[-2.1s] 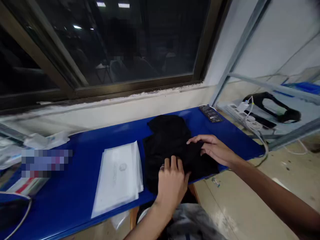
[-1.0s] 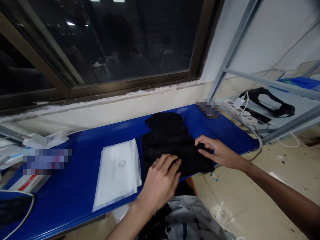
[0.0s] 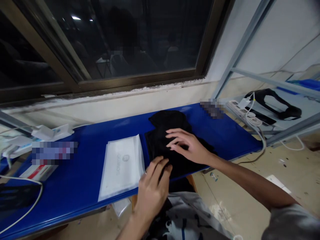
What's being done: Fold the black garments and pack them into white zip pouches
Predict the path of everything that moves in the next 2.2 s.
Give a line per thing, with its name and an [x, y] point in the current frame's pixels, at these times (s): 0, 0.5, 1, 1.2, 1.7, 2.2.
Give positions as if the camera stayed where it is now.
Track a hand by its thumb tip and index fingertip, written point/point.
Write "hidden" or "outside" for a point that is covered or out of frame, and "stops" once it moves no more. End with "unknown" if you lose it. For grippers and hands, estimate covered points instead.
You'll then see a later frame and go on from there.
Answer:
black garment: [167, 157] [169, 163] [169, 155] [168, 154] [168, 155] [170, 150]
left hand: [165, 173]/[174, 166] [158, 161]/[166, 156] [157, 146]/[161, 138] [158, 148]/[164, 141] [174, 154]/[175, 149] [129, 157]/[132, 151]
right hand: [172, 148]/[165, 140] [177, 162]/[167, 155] [176, 154]/[170, 148] [175, 148]/[172, 142] [171, 169]/[157, 138] [170, 144]/[168, 139]

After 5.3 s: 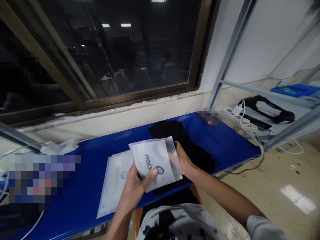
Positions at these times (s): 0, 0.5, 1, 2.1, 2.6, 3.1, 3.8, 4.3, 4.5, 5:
black garment: [162, 162] [160, 165] [149, 151] hidden hidden hidden hidden hidden hidden hidden
black garment: [185, 145] [185, 145] [185, 145] [185, 145] [185, 145] [185, 145] [185, 145] [176, 155] [174, 156] [176, 154]
white zip pouch: [156, 163] [158, 165] [132, 162] [162, 145] [125, 164] [123, 149] [123, 139] stops
left hand: [158, 169]/[153, 162] [164, 170]/[160, 166] [135, 160]/[131, 156] [134, 144]/[134, 146] [121, 158]/[124, 154] unknown
right hand: [157, 152]/[158, 152] [154, 160]/[151, 151] [160, 155]/[159, 135] [187, 127]/[184, 130] [158, 149]/[158, 150] [172, 153]/[172, 157] [176, 123]/[174, 118] [176, 126]/[173, 124] [176, 130]/[175, 129] [195, 141]/[193, 141]

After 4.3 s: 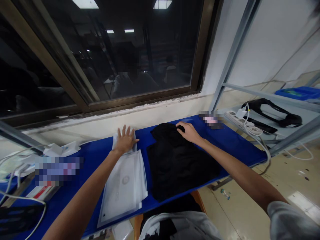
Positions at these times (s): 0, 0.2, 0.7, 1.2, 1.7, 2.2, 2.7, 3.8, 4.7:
black garment: [179, 160] [175, 162] [178, 159] [178, 161] [179, 164] [179, 162] [177, 169] [181, 168] [166, 168]
left hand: [141, 139]/[135, 130] [158, 139]/[154, 123] [179, 168]/[177, 160] [167, 142]/[167, 137] [160, 169]/[168, 163] [153, 160]/[158, 153] [167, 164]/[169, 151] [167, 150]/[174, 150] [170, 175]/[172, 174]
right hand: [178, 129]/[175, 127] [178, 134]/[178, 133] [198, 145]/[195, 146] [185, 138]/[181, 136] [198, 159]/[190, 153] [194, 146]/[192, 146] [178, 163]/[169, 152] [202, 153]/[193, 151] [155, 155]/[151, 151]

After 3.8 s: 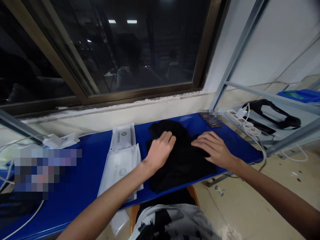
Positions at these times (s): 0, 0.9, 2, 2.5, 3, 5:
black garment: [178, 162] [168, 161] [168, 164] [169, 158] [168, 155] [160, 133]
white zip pouch: [119, 173] [119, 173] [119, 173] [116, 177] [116, 181] [150, 135]
left hand: [165, 146]/[172, 146] [167, 170]/[169, 168] [155, 149]/[164, 147] [140, 161]/[136, 154] [132, 174]/[133, 166] [148, 133]/[144, 121]
right hand: [199, 150]/[190, 148] [153, 150]/[150, 146] [174, 154]/[170, 145] [168, 151]/[168, 146] [164, 152]/[163, 151] [156, 126]/[159, 125]

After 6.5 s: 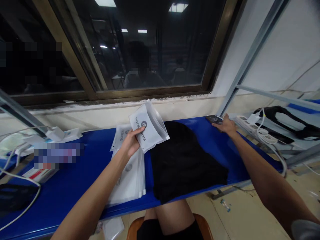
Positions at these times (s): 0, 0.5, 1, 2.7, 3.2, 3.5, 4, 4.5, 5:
black garment: [182, 163] [182, 163] [182, 163] [182, 163] [182, 163] [180, 160] [181, 159] [190, 162] [186, 165]
white zip pouch: [149, 126] [140, 119] [147, 132] [130, 134] stops
left hand: [145, 127]/[144, 124] [121, 116]/[116, 113] [154, 109]/[155, 110] [128, 127]/[123, 131] unknown
right hand: [211, 122]/[223, 116] [159, 112]/[160, 113] [154, 114]/[154, 116] [120, 134]/[123, 129] [120, 135]/[126, 123] [172, 122]/[170, 119] [178, 125]/[177, 125] [198, 144]/[196, 144] [191, 146]/[189, 143]

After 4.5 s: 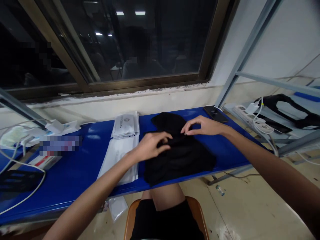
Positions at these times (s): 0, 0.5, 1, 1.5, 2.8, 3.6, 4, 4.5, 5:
black garment: [178, 150] [175, 154] [176, 152] [175, 157] [175, 157] [168, 153] [165, 155] [168, 166] [159, 164]
left hand: [169, 145]/[172, 138] [169, 140]/[167, 136] [160, 140]/[163, 136] [152, 153]/[163, 148] [167, 149]/[169, 145] [181, 177]/[174, 173] [174, 177]/[175, 172] [159, 164]/[168, 152] [147, 156]/[155, 146]
right hand: [188, 134]/[186, 134] [184, 136]/[181, 133] [192, 133]/[187, 134] [195, 147]/[185, 144] [185, 147]/[179, 140] [163, 138]/[159, 144] [153, 147]/[153, 141] [176, 161]/[166, 163] [168, 153]/[168, 150]

